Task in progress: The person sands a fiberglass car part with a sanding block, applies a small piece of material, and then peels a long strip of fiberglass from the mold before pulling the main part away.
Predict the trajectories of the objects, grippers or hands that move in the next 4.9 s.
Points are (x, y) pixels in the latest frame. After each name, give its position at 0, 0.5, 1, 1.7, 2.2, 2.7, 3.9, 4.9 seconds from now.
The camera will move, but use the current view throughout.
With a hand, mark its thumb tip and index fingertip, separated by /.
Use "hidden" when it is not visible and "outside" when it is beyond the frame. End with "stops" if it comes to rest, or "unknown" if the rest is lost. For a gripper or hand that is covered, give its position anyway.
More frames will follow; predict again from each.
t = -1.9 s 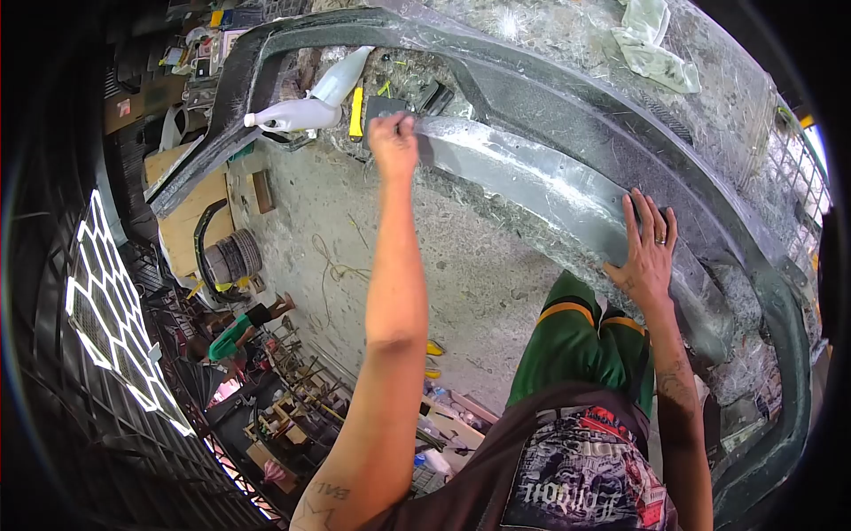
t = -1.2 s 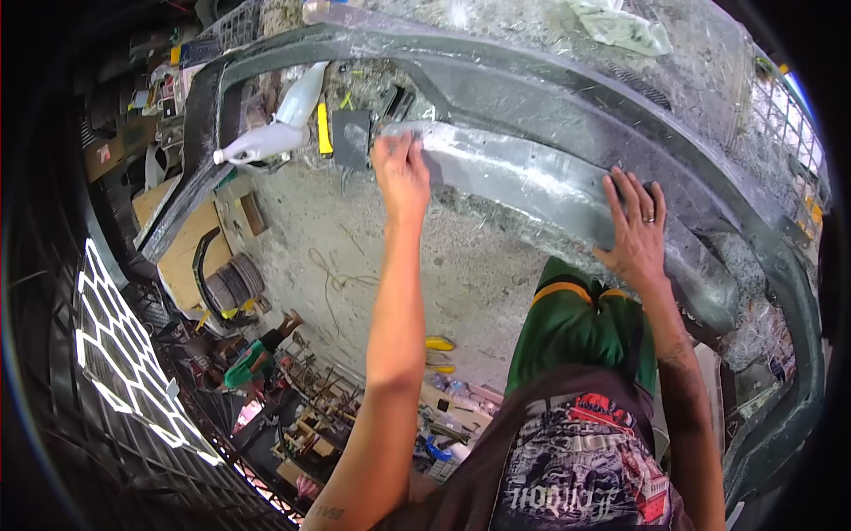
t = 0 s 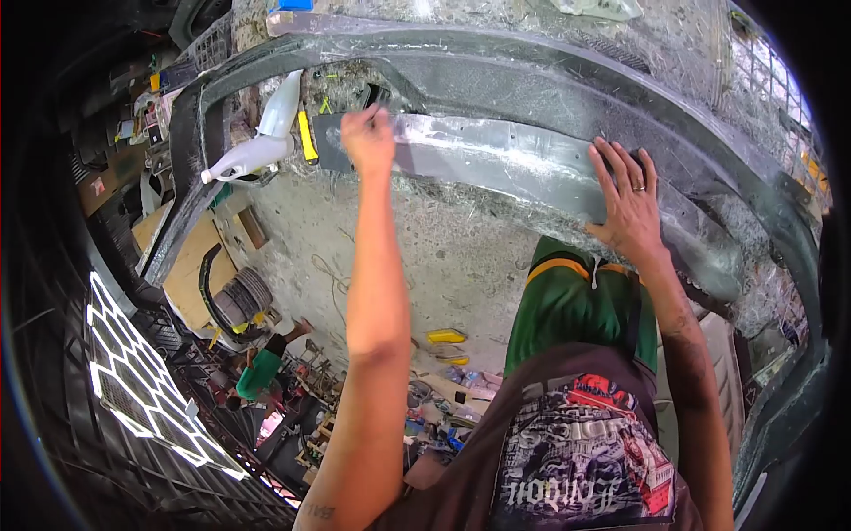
small dark sandpaper piece: (372, 119) (391, 142) (351, 129) (397, 140) (356, 117) (396, 142) (381, 120) (346, 136)
left hand: (383, 111)/(376, 105) (397, 144)/(394, 134) (359, 123)/(354, 119) (401, 144)/(395, 136) (363, 112)/(354, 105) (401, 135)/(395, 130) (387, 117)/(383, 110) (357, 126)/(342, 124)

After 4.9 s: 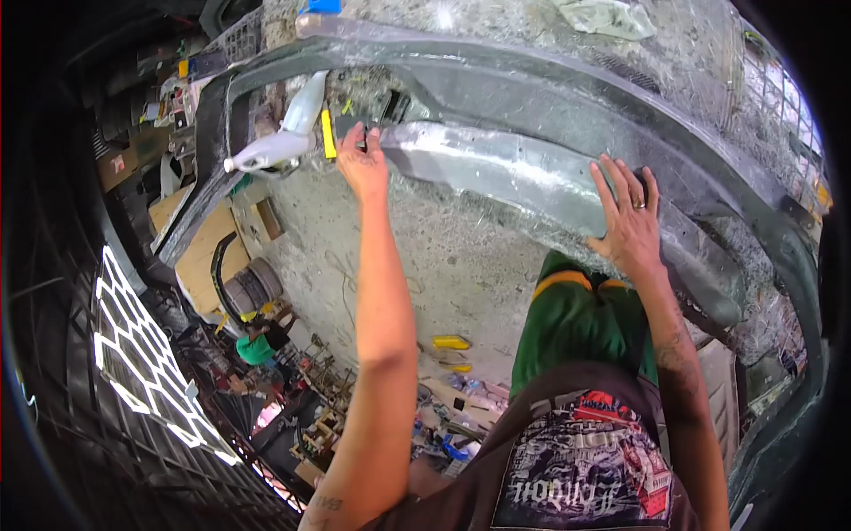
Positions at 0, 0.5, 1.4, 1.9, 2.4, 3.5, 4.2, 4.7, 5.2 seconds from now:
small dark sandpaper piece: (364, 138) (379, 144) (375, 131) (342, 151) (374, 125) (387, 152) (390, 141) (476, 160) (437, 167)
left hand: (376, 129)/(362, 126) (389, 139)/(373, 131) (377, 136)/(376, 124) (347, 157)/(346, 146) (379, 146)/(377, 131) (385, 154)/(386, 145) (412, 149)/(405, 131) (478, 178)/(475, 153) (447, 179)/(431, 156)

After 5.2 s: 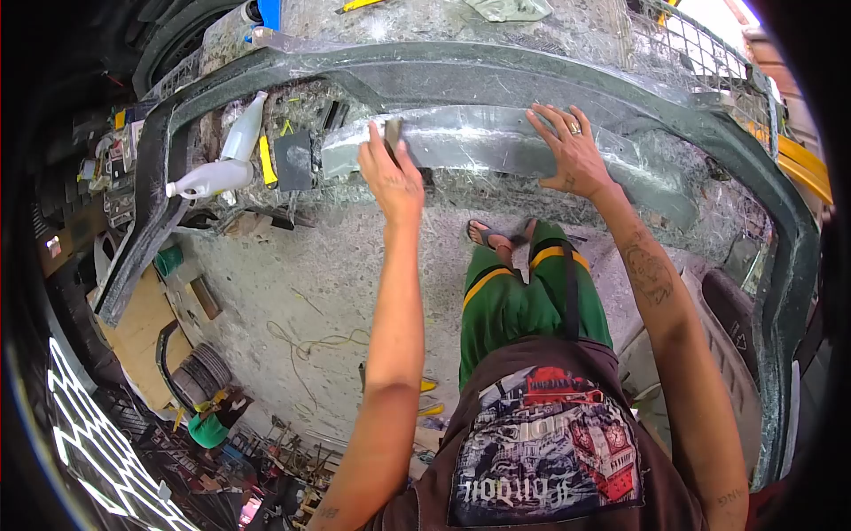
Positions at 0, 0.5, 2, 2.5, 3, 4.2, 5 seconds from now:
small dark sandpaper piece: (392, 135) (427, 132) (463, 128) (487, 137) (483, 135) (476, 384) (476, 420)
flat beige sanding stick: hidden hidden hidden hidden hidden (475, 396) (489, 434)
left hand: (403, 144)/(385, 127) (433, 127)/(414, 122) (471, 124)/(461, 122) (493, 135)/(485, 133) (487, 135)/(478, 130) (479, 386)/(475, 374) (483, 433)/(473, 409)
right hand: (543, 183)/(527, 113) (543, 180)/(532, 111) (544, 178)/(534, 111) (544, 178)/(533, 111) (543, 179)/(532, 110) (514, 251)/(508, 188) (485, 423)/(476, 403)

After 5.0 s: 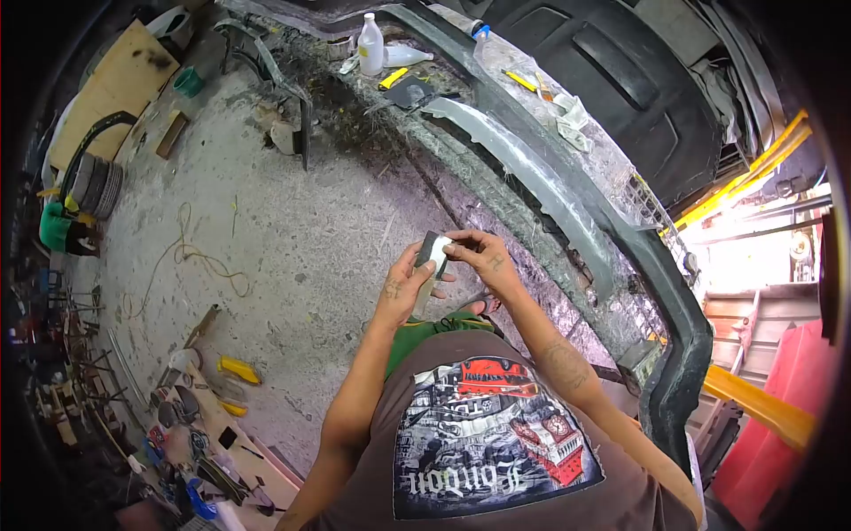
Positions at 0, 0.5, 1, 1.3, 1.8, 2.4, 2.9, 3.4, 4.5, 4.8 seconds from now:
small dark sandpaper piece: (433, 252) (441, 242) (452, 214) (468, 216) (428, 258) (444, 271) (445, 270) (433, 253) (442, 250) (448, 256)
flat beige sanding stick: (424, 285) (401, 275) (410, 262) (377, 249) (419, 252) (425, 262) (435, 266) (430, 262) (436, 282) (438, 289)
left hand: (434, 263)/(436, 242) (401, 258)/(409, 252) (400, 280)/(406, 257) (376, 260)/(372, 242) (420, 252)/(430, 246) (425, 268)/(434, 265) (433, 273)/(436, 265) (425, 265)/(426, 249) (431, 255)/(447, 259) (428, 256)/(447, 262)
right hand: (448, 248)/(445, 237) (458, 239)/(459, 237) (469, 209)/(472, 210) (483, 215)/(486, 216) (449, 289)/(442, 274) (460, 270)/(457, 269) (467, 262)/(460, 262) (463, 247)/(460, 239) (465, 246)/(463, 242) (469, 252)/(467, 237)

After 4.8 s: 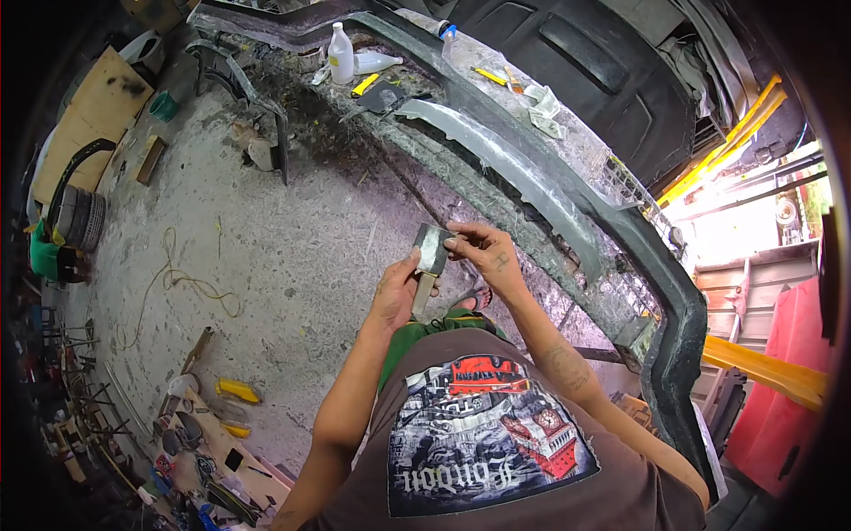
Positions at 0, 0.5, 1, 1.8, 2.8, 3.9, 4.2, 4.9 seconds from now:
small dark sandpaper piece: (432, 250) (430, 253) (436, 258) (545, 203) (565, 179) (576, 193) stops
flat beige sanding stick: (425, 283) (421, 288) (429, 292) (537, 204) (559, 180) hidden hidden (560, 190)
left hand: (412, 251)/(432, 256) (409, 251)/(428, 252) (419, 259)/(440, 257) (540, 208)/(548, 189) (557, 189)/(567, 164) (575, 196)/(580, 185) (575, 199)/(576, 189) (574, 198)/(571, 189)
right hand: (452, 243)/(449, 229) (449, 245)/(444, 235) (447, 247)/(445, 229) (549, 194)/(537, 195) (572, 179)/(565, 177) (581, 194)/(570, 191) stops

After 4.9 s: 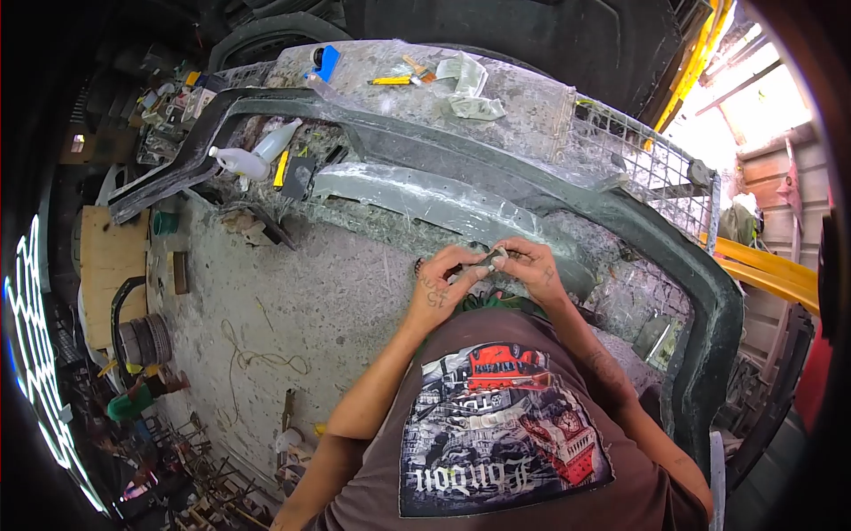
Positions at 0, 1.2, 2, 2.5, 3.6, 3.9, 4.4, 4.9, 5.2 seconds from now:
small dark sandpaper piece: (487, 259) (408, 190) (416, 192) (394, 182) (394, 179) (394, 181) (411, 190) stops
left hand: (482, 275)/(480, 259) (409, 194)/(402, 187) (414, 192)/(407, 189) (405, 189)/(396, 183) (399, 183)/(389, 177) (401, 187)/(393, 181) (414, 194)/(407, 188) (414, 193)/(405, 185) (409, 191)/(399, 186)
right hand: (497, 262)/(492, 249) (470, 248)/(480, 182) (472, 246)/(478, 181) unknown

